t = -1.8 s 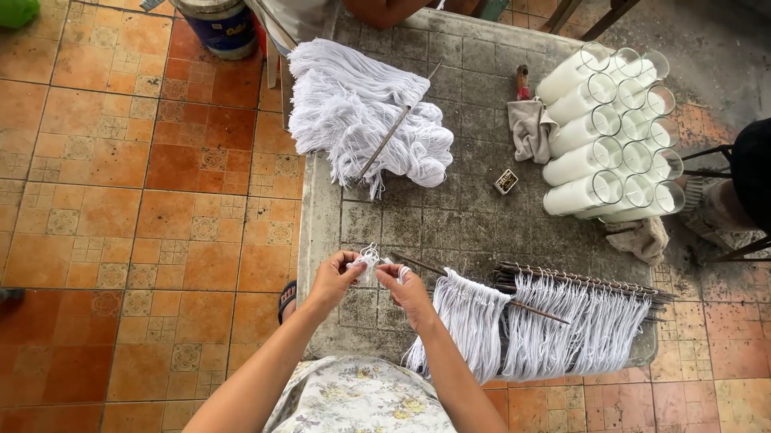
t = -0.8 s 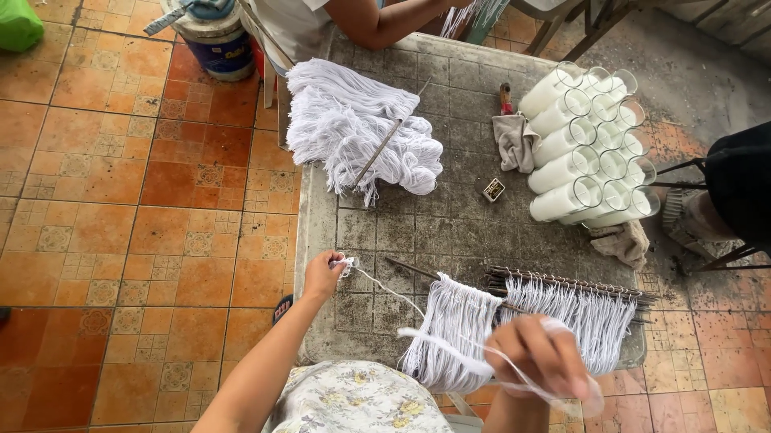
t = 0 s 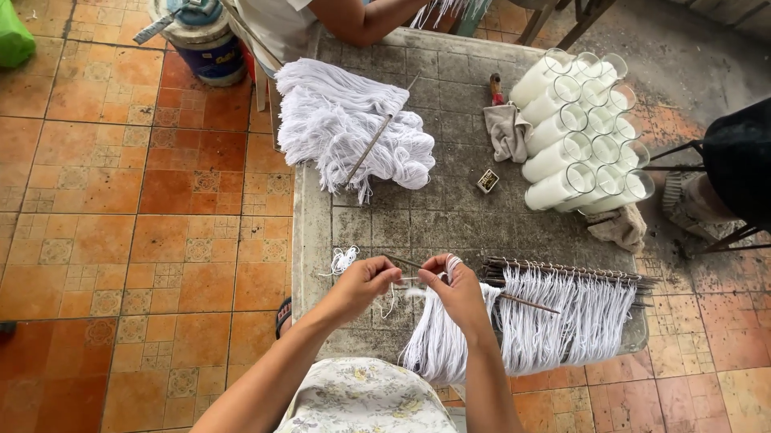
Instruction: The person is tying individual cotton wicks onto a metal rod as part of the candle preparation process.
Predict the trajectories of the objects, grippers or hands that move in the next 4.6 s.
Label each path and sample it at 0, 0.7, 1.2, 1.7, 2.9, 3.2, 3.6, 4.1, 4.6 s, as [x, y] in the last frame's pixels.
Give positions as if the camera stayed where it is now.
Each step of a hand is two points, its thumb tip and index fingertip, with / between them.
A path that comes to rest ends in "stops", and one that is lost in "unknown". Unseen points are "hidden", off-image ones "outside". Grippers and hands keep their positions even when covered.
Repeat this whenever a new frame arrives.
bunch of looped white wicks: [443, 272] [389, 316] [411, 290] [437, 295] [415, 305] [416, 311] [408, 305] [464, 276] [449, 289]
single white cotton wick: [399, 281] [390, 282] [392, 285] [390, 288] [406, 285] [403, 286] [400, 284] [410, 275] [393, 260]
left hand: [398, 273]/[399, 286] [384, 287]/[389, 282] [370, 297]/[376, 298] [348, 299]/[360, 296] [410, 290]/[399, 279] [406, 291]/[393, 280] [404, 287]/[391, 277] [348, 281]/[354, 274] [325, 248]/[325, 247]
right hand: [417, 272]/[422, 268] [395, 278]/[390, 273] [418, 265]/[411, 264] [464, 266]/[460, 266] [413, 294]/[412, 290] [411, 293]/[407, 288] [406, 286]/[403, 286] [507, 257]/[508, 257] [473, 267]/[473, 267]

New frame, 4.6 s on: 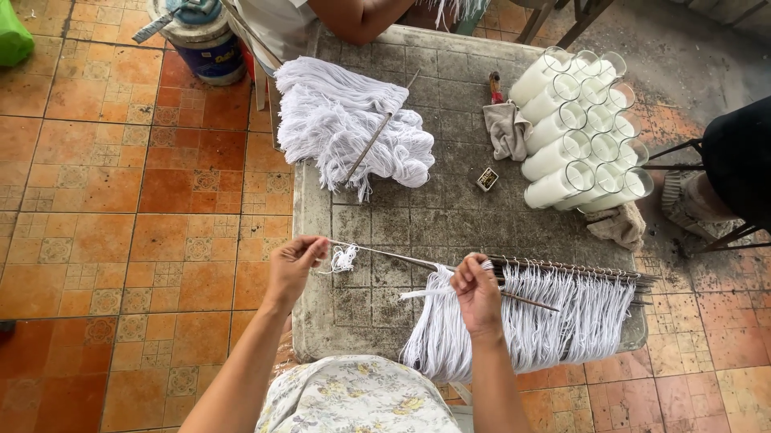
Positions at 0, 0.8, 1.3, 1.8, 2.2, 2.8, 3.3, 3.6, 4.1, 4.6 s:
bunch of looped white wicks: [448, 284] [402, 246] [410, 261] [411, 263] [411, 264] [407, 263] [409, 265] [403, 266] [410, 273] [393, 289]
single white cotton wick: [392, 255] [369, 257] [363, 261] [389, 260] [388, 260] [388, 262] [387, 263] [380, 263] [375, 258] [378, 265]
left hand: [324, 243]/[324, 243] [375, 270]/[379, 274] [373, 255]/[381, 244] [384, 263]/[382, 269] [388, 268]/[384, 268] [387, 269]/[384, 269] [386, 266]/[383, 268] [372, 253]/[368, 257] [363, 248]/[356, 243] [373, 273]/[374, 256]
right hand: [472, 261]/[472, 261] [369, 256]/[365, 250] [383, 261]/[387, 258] [388, 264]/[393, 263] [392, 266]/[390, 270] [395, 257]/[393, 266] [392, 257]/[390, 268] [393, 261]/[385, 269] [388, 268]/[383, 268] [383, 273]/[382, 275]

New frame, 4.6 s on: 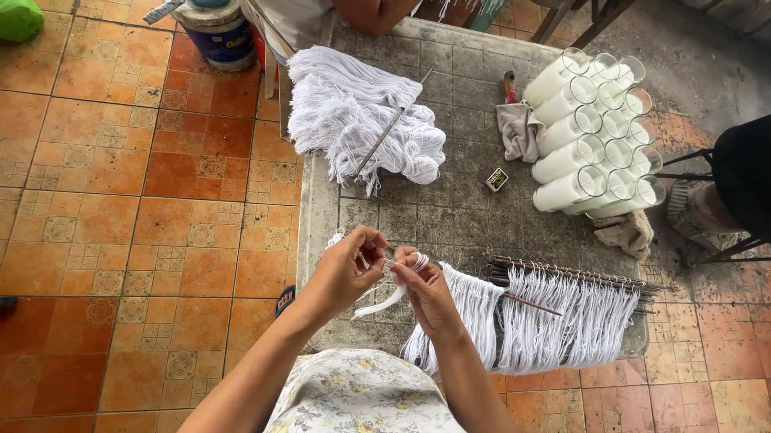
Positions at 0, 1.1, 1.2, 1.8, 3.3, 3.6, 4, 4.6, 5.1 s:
small tangled clump of white wicks: [335, 241] hidden hidden hidden [386, 256] [373, 258] [381, 249] [392, 254] [362, 250]
bunch of looped white wicks: [402, 286] [405, 273] [405, 269] [410, 267] [415, 268] [447, 272] [433, 283] [424, 259] [436, 271]
left hand: [383, 269]/[385, 252] [396, 263]/[395, 263] [412, 273]/[412, 265] [392, 269]/[393, 272] [384, 262]/[393, 246] [376, 260]/[385, 252] [383, 262]/[389, 242] [387, 265]/[395, 240] [353, 257]/[361, 245]
right hand: [393, 270]/[392, 272] [431, 256]/[408, 243] [429, 258]/[408, 245] [446, 245]/[426, 232] [385, 266]/[390, 269] [434, 274]/[434, 281] [433, 261]/[426, 274] [392, 260]/[398, 258] [426, 258]/[427, 262]

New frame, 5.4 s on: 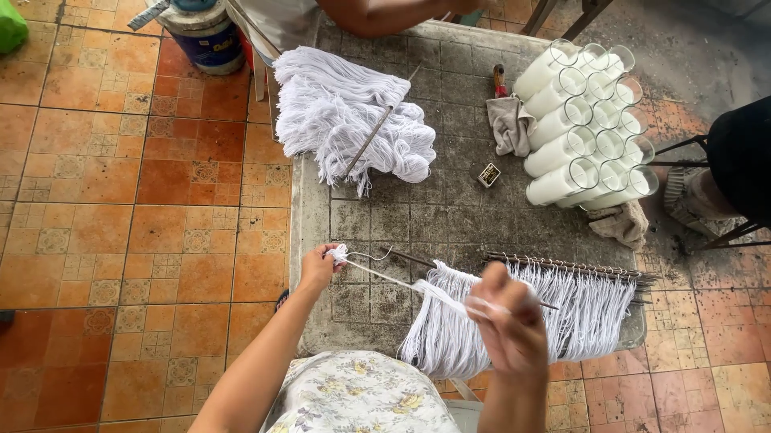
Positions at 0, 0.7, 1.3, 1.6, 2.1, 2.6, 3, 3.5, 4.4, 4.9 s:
small tangled clump of white wicks: [337, 254] [353, 246] [343, 248] stops
bunch of looped white wicks: [455, 302] [449, 273] [414, 294] [424, 281] [459, 274] [423, 287] [413, 277] [417, 277] [445, 271] [468, 270]
single white cotton wick: [388, 278] [412, 264] [406, 261] [393, 270] [363, 293] [356, 290] [391, 281] [385, 274] [406, 252] [385, 251]
left hand: [332, 256]/[340, 248] [356, 251]/[363, 230] [387, 268]/[391, 287] [361, 273]/[363, 279] [315, 287]/[311, 285] [323, 270]/[317, 270] [384, 280]/[392, 274] [382, 275]/[381, 265] [337, 238]/[347, 249] [327, 225]/[326, 224]
right hand: [497, 315]/[496, 320] [423, 269]/[422, 275] [433, 250]/[428, 246] [449, 255]/[444, 256] [449, 278]/[440, 272] [397, 284]/[399, 281] [390, 276]/[387, 276] [384, 277]/[383, 273] [477, 250]/[474, 250] [455, 264]/[453, 265]

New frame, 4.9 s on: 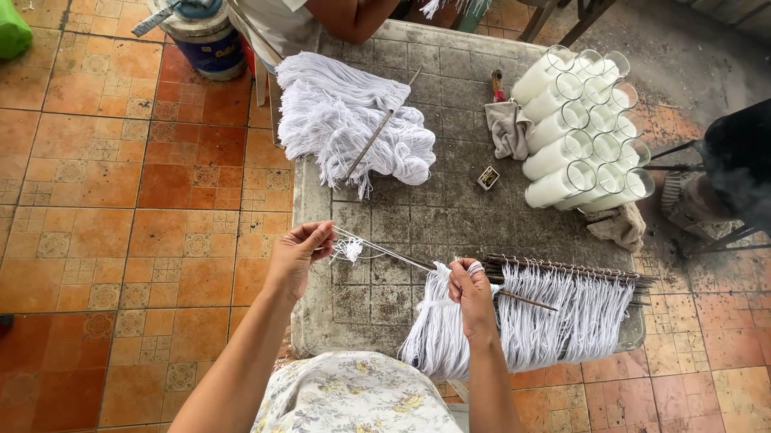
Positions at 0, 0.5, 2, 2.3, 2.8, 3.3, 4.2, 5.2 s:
bunch of looped white wicks: [470, 271] [441, 283] [414, 248] [426, 257] [431, 254] [424, 259] [418, 265] [429, 265]
single white cotton wick: [388, 251] [381, 257] [384, 258] [372, 259] [407, 266] [407, 260] [395, 262] [403, 263]
left hand: [331, 225]/[330, 224] [331, 220]/[330, 215] [391, 265]/[395, 266] [400, 258]/[407, 249] [406, 279]/[398, 279] [400, 261]/[405, 260] [383, 249]/[380, 256] [396, 256]/[393, 261]
right hand: [456, 264]/[455, 266] [432, 277]/[431, 280] [384, 261]/[385, 253] [407, 264]/[410, 263] [412, 258]/[414, 259] [409, 265]/[410, 264] [406, 269]/[400, 268] [400, 269]/[400, 268]

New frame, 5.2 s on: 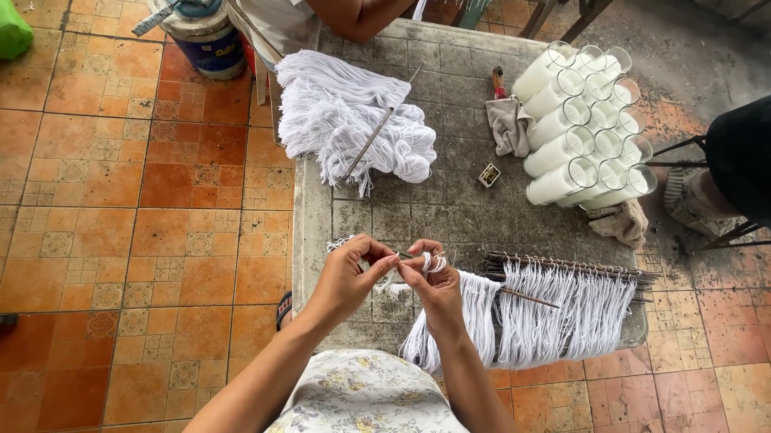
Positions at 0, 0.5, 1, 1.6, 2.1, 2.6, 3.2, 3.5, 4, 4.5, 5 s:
small tangled clump of white wicks: [339, 244] [339, 244] [339, 244] [339, 244] [330, 241] [362, 235] [365, 258] [358, 253] [355, 251] [345, 241] [345, 238]
bunch of looped white wicks: [429, 263] [407, 267] [414, 269] [401, 276] [429, 269] [389, 291] [385, 277] [425, 275] [469, 331] [429, 269] [429, 278]
single white cotton wick: hidden hidden hidden hidden hidden hidden [385, 254] [396, 259] [394, 280] [390, 296] [401, 264]
left hand: [396, 255]/[393, 259] [395, 261]/[392, 263] [407, 278]/[403, 280] [427, 291]/[399, 257] [335, 258]/[337, 242] [367, 242]/[368, 234] [362, 265]/[366, 255] [355, 261]/[361, 250] [356, 253]/[361, 248] [363, 243]/[374, 230] [391, 266]/[395, 285]
right hand: [401, 268]/[400, 266] [405, 269]/[404, 273] [426, 255]/[414, 246] [411, 257]/[406, 260] [475, 247]/[479, 264] [414, 261]/[399, 263] [400, 252]/[391, 249] [442, 255]/[437, 256] [526, 362]/[534, 354] [402, 267]/[402, 272] [428, 249]/[422, 242]

